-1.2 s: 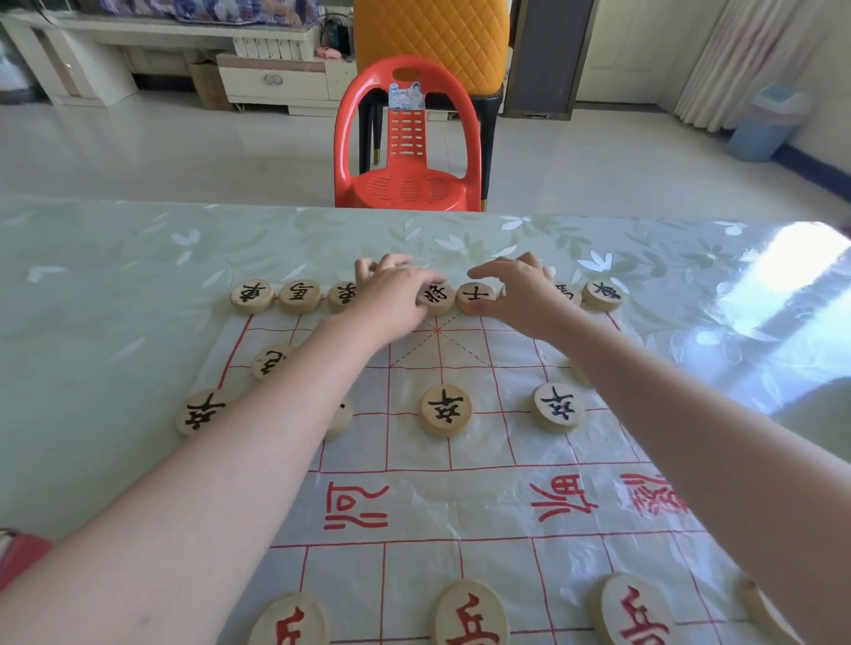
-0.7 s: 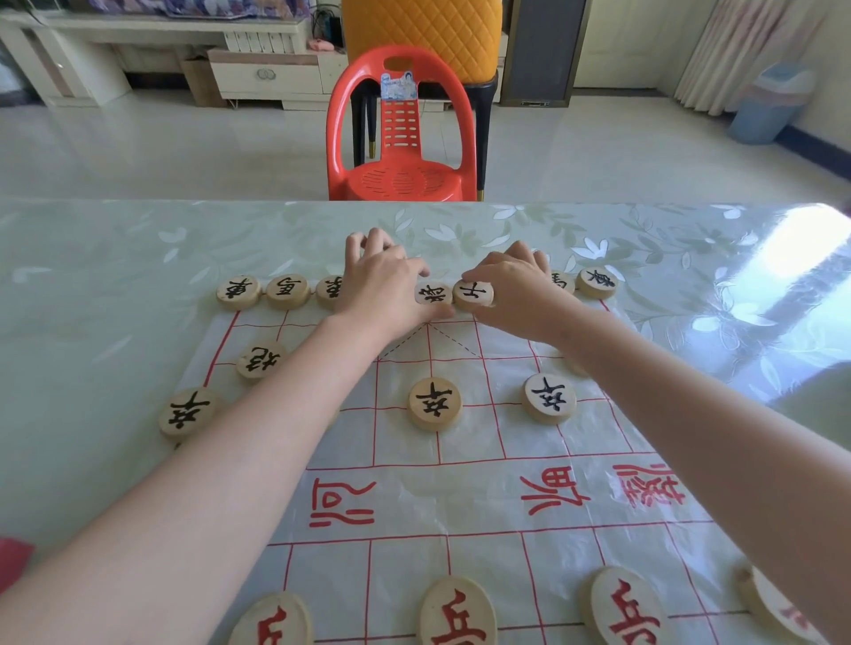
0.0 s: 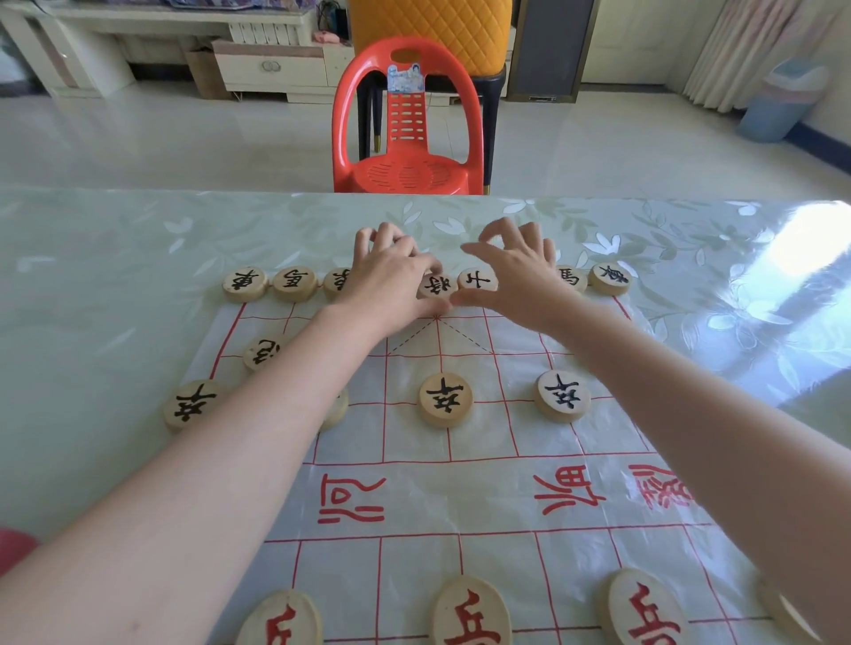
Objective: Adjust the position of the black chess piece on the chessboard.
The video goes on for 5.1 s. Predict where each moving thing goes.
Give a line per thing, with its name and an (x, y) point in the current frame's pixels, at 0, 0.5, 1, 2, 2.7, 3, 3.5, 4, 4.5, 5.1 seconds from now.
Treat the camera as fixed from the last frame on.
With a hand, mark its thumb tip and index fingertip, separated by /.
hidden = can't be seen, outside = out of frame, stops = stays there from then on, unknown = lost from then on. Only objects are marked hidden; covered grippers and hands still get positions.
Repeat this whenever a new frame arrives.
left hand: (460, 297)/(444, 260) (454, 296)/(439, 261) (456, 288)/(443, 254) (454, 286)/(443, 251) (450, 284)/(443, 248) (449, 285)/(442, 251) (507, 276)/(498, 238) (541, 281)/(543, 252) (542, 280)/(554, 249) (542, 290)/(532, 249)
right hand: (449, 293)/(462, 244) (464, 290)/(464, 255) (462, 287)/(473, 256) (460, 287)/(479, 257) (460, 289)/(479, 258) (459, 291)/(480, 257) (560, 271)/(560, 245) (558, 282)/(555, 257) (563, 281)/(550, 247) (560, 288)/(554, 248)

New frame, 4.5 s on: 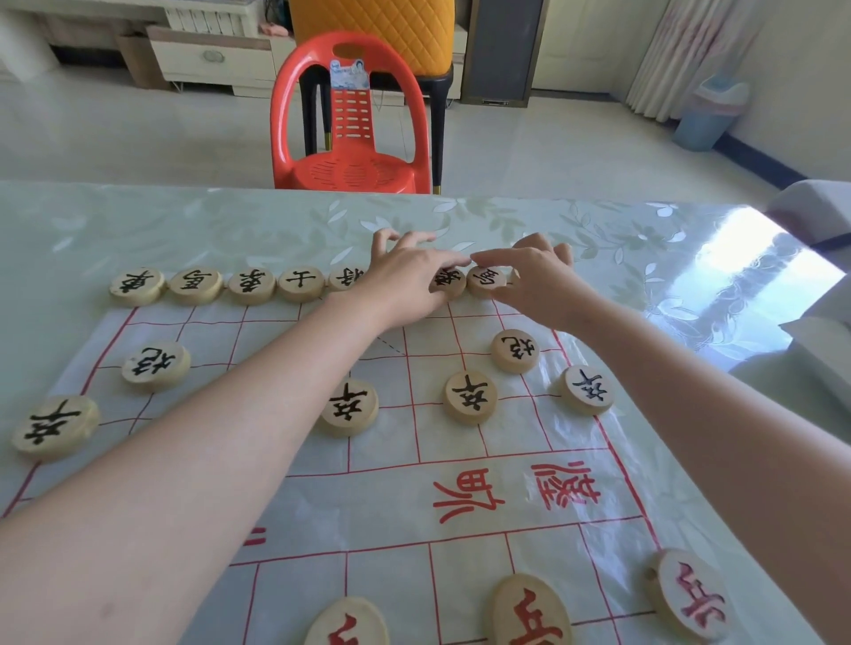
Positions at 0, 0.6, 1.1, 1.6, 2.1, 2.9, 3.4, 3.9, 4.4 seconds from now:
left hand: (460, 279)/(474, 248) (462, 289)/(453, 248) (466, 288)/(449, 253) (468, 288)/(449, 256) (466, 291)/(450, 255) (476, 290)/(441, 240) (487, 289)/(498, 266) (474, 285)/(492, 276) (450, 278)/(447, 239)
right hand: (483, 279)/(471, 245) (481, 286)/(477, 246) (477, 281)/(485, 254) (479, 283)/(485, 252) (482, 281)/(487, 254) (516, 270)/(525, 234) (521, 277)/(524, 245) (514, 277)/(523, 259) (478, 281)/(482, 250)

